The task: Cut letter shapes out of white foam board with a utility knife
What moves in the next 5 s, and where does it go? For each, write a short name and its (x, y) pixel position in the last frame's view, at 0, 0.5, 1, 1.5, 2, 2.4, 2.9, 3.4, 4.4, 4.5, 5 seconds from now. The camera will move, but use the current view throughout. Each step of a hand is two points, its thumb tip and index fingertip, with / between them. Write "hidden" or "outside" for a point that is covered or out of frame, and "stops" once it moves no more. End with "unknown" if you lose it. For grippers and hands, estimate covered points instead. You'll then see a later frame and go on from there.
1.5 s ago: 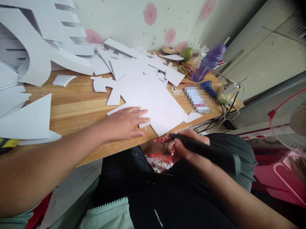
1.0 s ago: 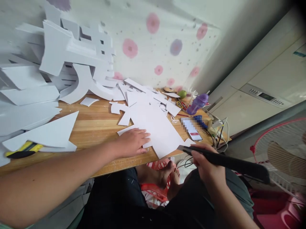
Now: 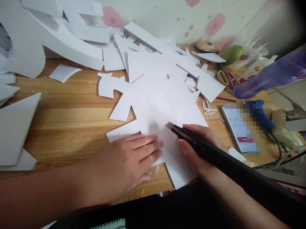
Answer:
black utility knife: (225, 163) (197, 151) (193, 153) (197, 163) (204, 170) (206, 185) outside outside (277, 172) (293, 178) outside
large partly cut white foam board: (162, 118) (162, 118) (162, 118) (162, 118) (162, 118) (162, 118) (162, 118) (162, 118) (179, 116) (180, 116) (194, 113)
left hand: (156, 172)/(163, 152) (155, 168)/(163, 150) (155, 171)/(163, 150) (155, 172)/(163, 151) (152, 168)/(163, 152) (152, 164)/(163, 154) (150, 161)/(161, 152) (149, 163)/(153, 155) outside outside unknown
right hand: (178, 140)/(183, 128) (174, 140)/(175, 127) (171, 139)/(172, 126) (172, 144)/(173, 133) (177, 152)/(176, 141) (178, 160)/(176, 149) (197, 202)/(199, 191) (263, 224)/(259, 186) (254, 157)/(246, 137) (261, 159)/(251, 139) (285, 179)/(258, 147)

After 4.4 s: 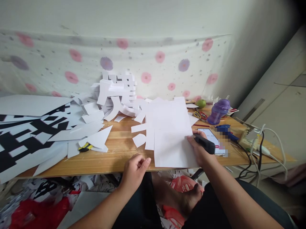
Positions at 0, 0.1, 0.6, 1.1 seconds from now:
black utility knife: (205, 144) (209, 144) (215, 147) (220, 151)
left hand: (149, 158)/(143, 169) (150, 154)/(147, 164) (156, 145)/(156, 142) (155, 144)/(155, 133)

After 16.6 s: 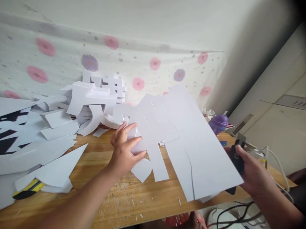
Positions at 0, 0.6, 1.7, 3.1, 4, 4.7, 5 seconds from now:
black utility knife: (236, 163) (252, 162) (216, 191) (164, 176) (162, 178) (160, 183) (158, 186)
large partly cut white foam board: (182, 140) (189, 138) (149, 176) stops
left hand: (142, 147)/(142, 143) (136, 147)/(135, 135) (108, 172)/(102, 175) (144, 181)/(145, 170) (144, 180)/(143, 170) (143, 179)/(144, 169) (143, 179)/(145, 166)
right hand: (237, 148)/(226, 152) (228, 159)/(224, 156) (213, 165)/(206, 148) (148, 166)/(149, 158) (148, 166)/(148, 158) (148, 168)/(146, 162) (148, 170)/(146, 163)

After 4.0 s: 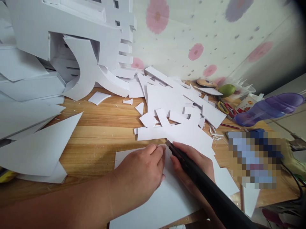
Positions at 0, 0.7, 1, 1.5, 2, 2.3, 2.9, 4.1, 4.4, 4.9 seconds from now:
black utility knife: (203, 183) (199, 190) (198, 193) (202, 204) (211, 216) (219, 219) (234, 213) (219, 161) (241, 164) (219, 146)
left hand: (167, 171)/(163, 157) (165, 169)/(164, 155) (165, 169)/(165, 152) (164, 170)/(163, 153) (162, 171)/(163, 155) (161, 170)/(163, 153) (162, 171)/(164, 153) (162, 171)/(163, 153) (161, 172)/(166, 154) (160, 174)/(167, 158)
right hand: (174, 156)/(173, 145) (174, 159)/(171, 150) (175, 162)/(171, 153) (179, 173)/(173, 161) (182, 181)/(176, 168) (183, 181)/(177, 169) (182, 177)/(177, 168) (181, 168)/(177, 162) (199, 167)/(195, 151) (191, 157)/(189, 154)

